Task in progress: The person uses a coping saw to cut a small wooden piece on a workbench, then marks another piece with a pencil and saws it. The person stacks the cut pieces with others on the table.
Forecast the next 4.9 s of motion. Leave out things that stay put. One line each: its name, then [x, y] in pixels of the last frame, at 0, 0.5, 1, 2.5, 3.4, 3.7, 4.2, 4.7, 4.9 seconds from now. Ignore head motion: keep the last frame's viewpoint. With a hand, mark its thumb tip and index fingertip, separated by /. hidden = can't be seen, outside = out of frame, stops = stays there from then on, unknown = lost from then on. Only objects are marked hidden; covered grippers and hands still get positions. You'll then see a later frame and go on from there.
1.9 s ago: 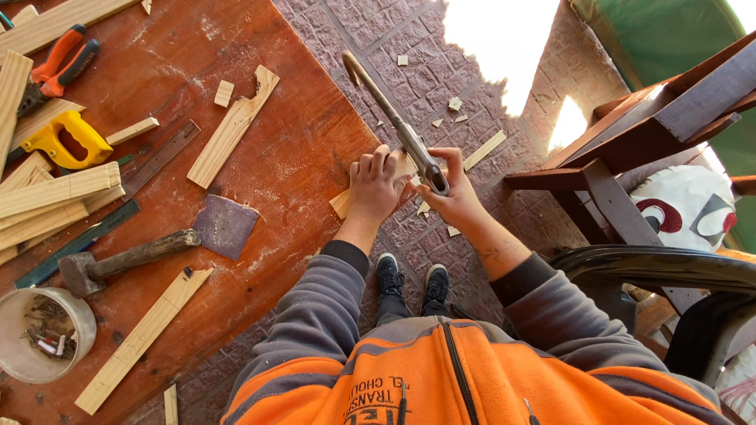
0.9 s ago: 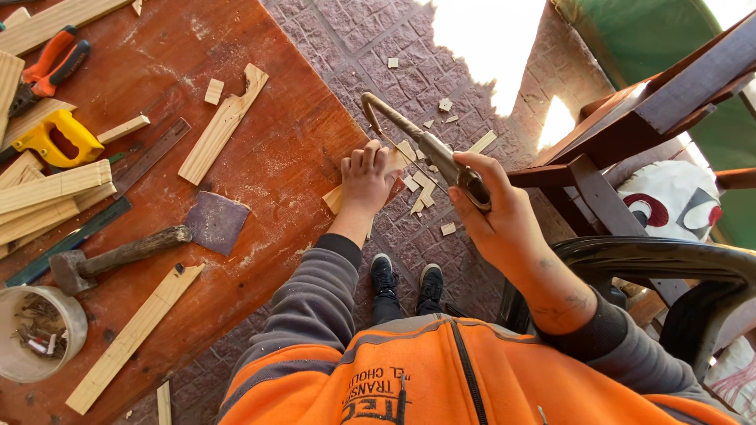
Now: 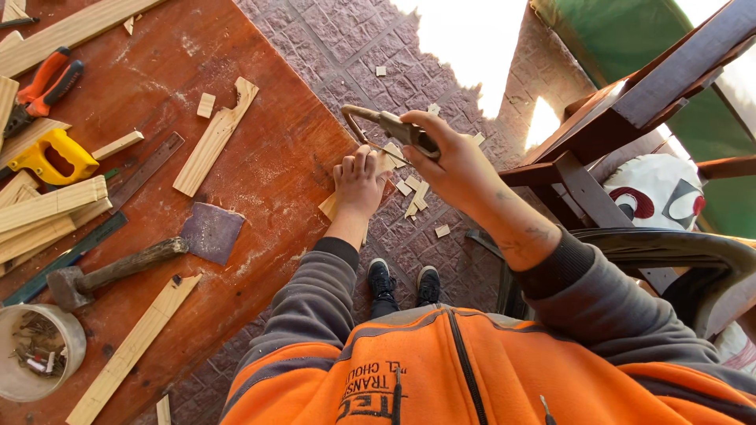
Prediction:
metal-framed hacksaw: [392, 130] [397, 160] [398, 145] [387, 140] [370, 136] [370, 131] [371, 133] [371, 143] [377, 146]
left hand: [391, 174]/[372, 156] [384, 186]/[372, 164] [393, 182]/[381, 162] [376, 165]/[366, 162] [378, 175]/[368, 177] stops
right hand: [406, 158]/[402, 121] [427, 209]/[424, 174] [427, 184]/[420, 153] [415, 183]/[407, 144] [386, 174]/[383, 138] [386, 162]/[383, 132] [392, 171]/[387, 139] [393, 204]/[389, 164] [414, 215]/[413, 177]

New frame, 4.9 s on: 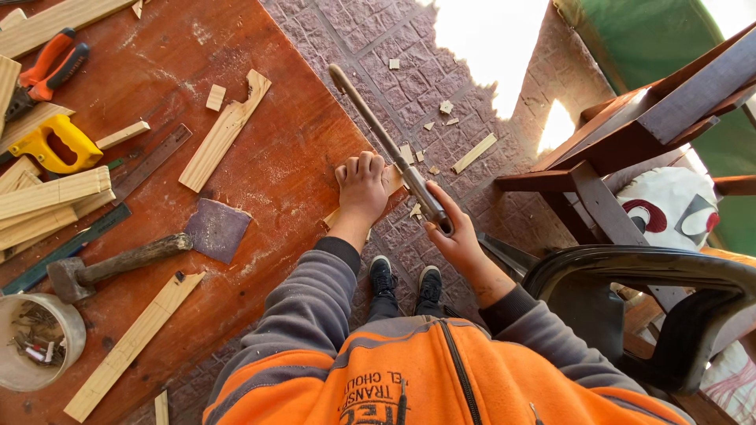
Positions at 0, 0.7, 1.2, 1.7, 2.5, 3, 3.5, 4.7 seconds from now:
metal-framed hacksaw: [392, 150] [430, 179] [413, 147] [408, 145] [411, 184] [426, 178] [441, 179] [439, 183]
left hand: [388, 174]/[378, 173] [389, 172]/[378, 171] [389, 173]/[381, 171] [388, 173]/[380, 169] [389, 172]/[381, 170] [397, 180]/[383, 167] [402, 193]/[388, 174] [401, 188]/[386, 171]
right hand: [427, 224]/[428, 185] [468, 240]/[467, 196] [440, 175]/[439, 143] [428, 173]/[427, 143] [448, 268]/[450, 238] [457, 263]/[457, 268] [484, 240]/[487, 250] [469, 242]/[494, 196]

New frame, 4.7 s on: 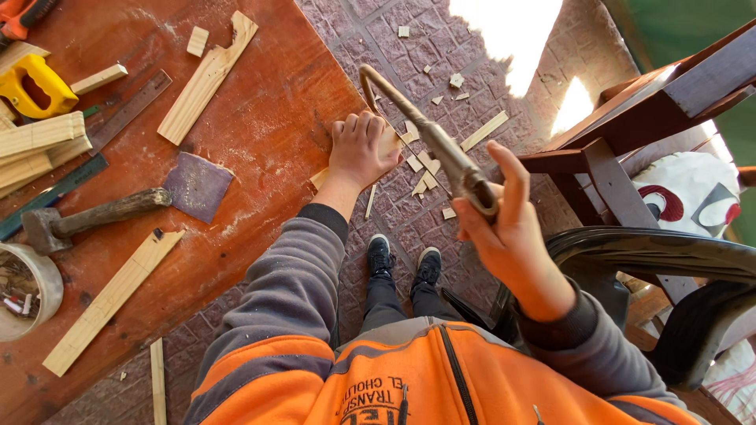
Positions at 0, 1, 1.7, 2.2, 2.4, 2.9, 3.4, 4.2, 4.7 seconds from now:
metal-framed hacksaw: [428, 136] [399, 99] [440, 73] [452, 64] [453, 55] [455, 20] [468, 13] [303, 37] [179, 134]
short pine slat with a knot: [356, 161] [354, 163] [349, 161] [331, 153] [332, 147] [339, 146] [325, 140] [277, 168] [170, 242]
left hand: [395, 154]/[379, 133] [393, 166]/[380, 137] [387, 166]/[378, 137] [373, 159]/[373, 128] [365, 156]/[351, 105] [344, 165]/[336, 135] [318, 139]/[312, 139] [282, 185]/[285, 178] [165, 246]/[192, 237]
right hand: [459, 205]/[490, 152] [420, 128]/[418, 98] [463, 121]/[470, 84] [488, 118]/[498, 74] [493, 114]/[505, 68] [514, 66]/[521, 9] [531, 46]/outside [400, 120]/[377, 93] [253, 211]/[228, 210]

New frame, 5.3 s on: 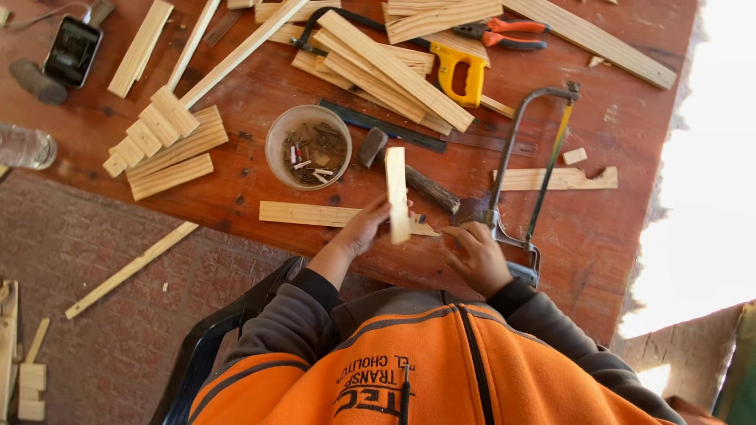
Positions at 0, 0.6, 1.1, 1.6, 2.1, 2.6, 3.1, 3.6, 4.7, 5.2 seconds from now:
short pine slat with a knot: [397, 195] [321, 230] [216, 167] [197, 122] [199, 139] [204, 126] [204, 126] [204, 126] [231, 129] [195, 86]
stepped wooden slat assembly on long sticks: [163, 120] [163, 120] [163, 120] [170, 127] [136, 113] [136, 112] [115, 101] stops
left hand: [393, 203]/[400, 191] [336, 248]/[325, 218] [175, 172]/[170, 161] [164, 135]/[152, 120] [126, 113]/[135, 115] [169, 129]/[160, 111] [220, 249]/[238, 248] [214, 161]/[213, 159] [209, 164]/[211, 161] [158, 128]/[145, 110]
right hand: [440, 253]/[442, 231] [349, 246]/[344, 217] [269, 163]/[245, 145] [253, 139]/[239, 113] [247, 146]/[235, 130] [281, 142]/[275, 124] [410, 79]/[398, 64] [504, 107]/[507, 109] [267, 165]/[274, 164] [206, 114]/[211, 88]

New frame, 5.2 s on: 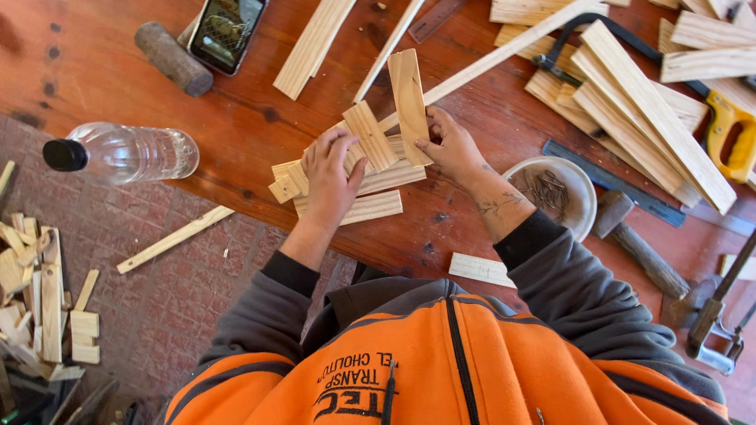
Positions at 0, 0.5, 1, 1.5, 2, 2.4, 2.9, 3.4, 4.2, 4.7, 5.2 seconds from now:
short pine slat with a knot: [410, 107] [388, 105] [389, 117] [390, 118] [400, 106] [405, 105] [435, 111] [442, 122] [456, 203] [479, 237] [555, 257]
left hand: [367, 162]/[358, 141] [371, 167]/[351, 119] [372, 164]/[352, 115] [371, 164]/[352, 116] [372, 164]/[352, 117] [372, 164]/[353, 117] [332, 144]/[328, 117] [302, 162]/[297, 143] [414, 177]/[416, 184] [446, 193]/[444, 201] [515, 216]/[513, 217]
right hand: [414, 144]/[422, 109] [400, 138]/[398, 91] [407, 146]/[403, 110] [408, 147]/[403, 109] [421, 132]/[416, 97] [423, 132]/[420, 98] [456, 143]/[452, 106] [455, 162]/[461, 120] [510, 227]/[505, 219] [521, 259]/[509, 262] [590, 280]/[596, 301]

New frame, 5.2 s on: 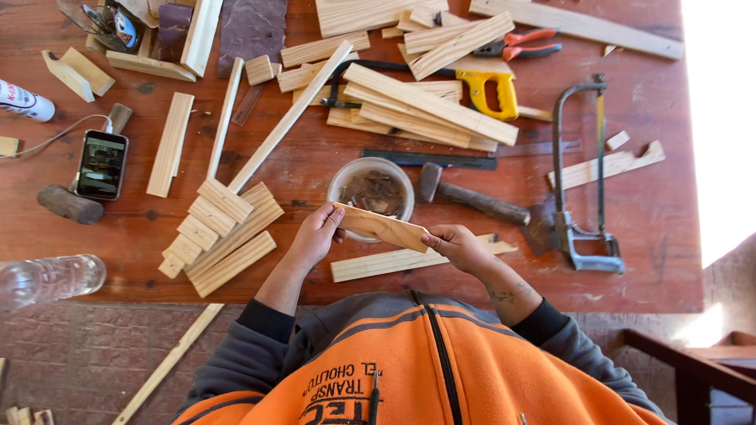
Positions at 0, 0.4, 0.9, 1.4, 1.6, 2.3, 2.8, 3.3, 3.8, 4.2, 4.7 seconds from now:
short pine slat with a knot: [382, 228] [464, 186] [491, 161] [446, 217] [460, 194] [511, 215] [511, 263] [483, 286] stops
straight-grained pine slat: [443, 35] [443, 35] [443, 35] [440, 47] [438, 34] [467, 202] [458, 275] [484, 290] stops
small sledgehammer with worn wooden handle: [469, 197] [469, 197] [469, 197] [469, 197] [470, 159] [468, 174] stops
left hand: [341, 211]/[347, 214] [429, 179]/[431, 188] [425, 52]/[423, 33] [411, 66]/[407, 50] [408, 44]/[407, 40] [436, 234]/[431, 227] [462, 298]/[451, 268] [449, 303]/[445, 275] [445, 302]/[445, 277] [446, 301]/[447, 281] [444, 302]/[441, 278]
right hand: [421, 235]/[436, 250] [507, 179]/[498, 181] [534, 160]/[524, 161] [479, 195]/[474, 200] [490, 172]/[480, 174] [556, 214]/[556, 215] [554, 251]/[549, 254] [516, 290]/[510, 268] [516, 297]/[508, 266] [523, 294]/[516, 268] [523, 293]/[515, 270]

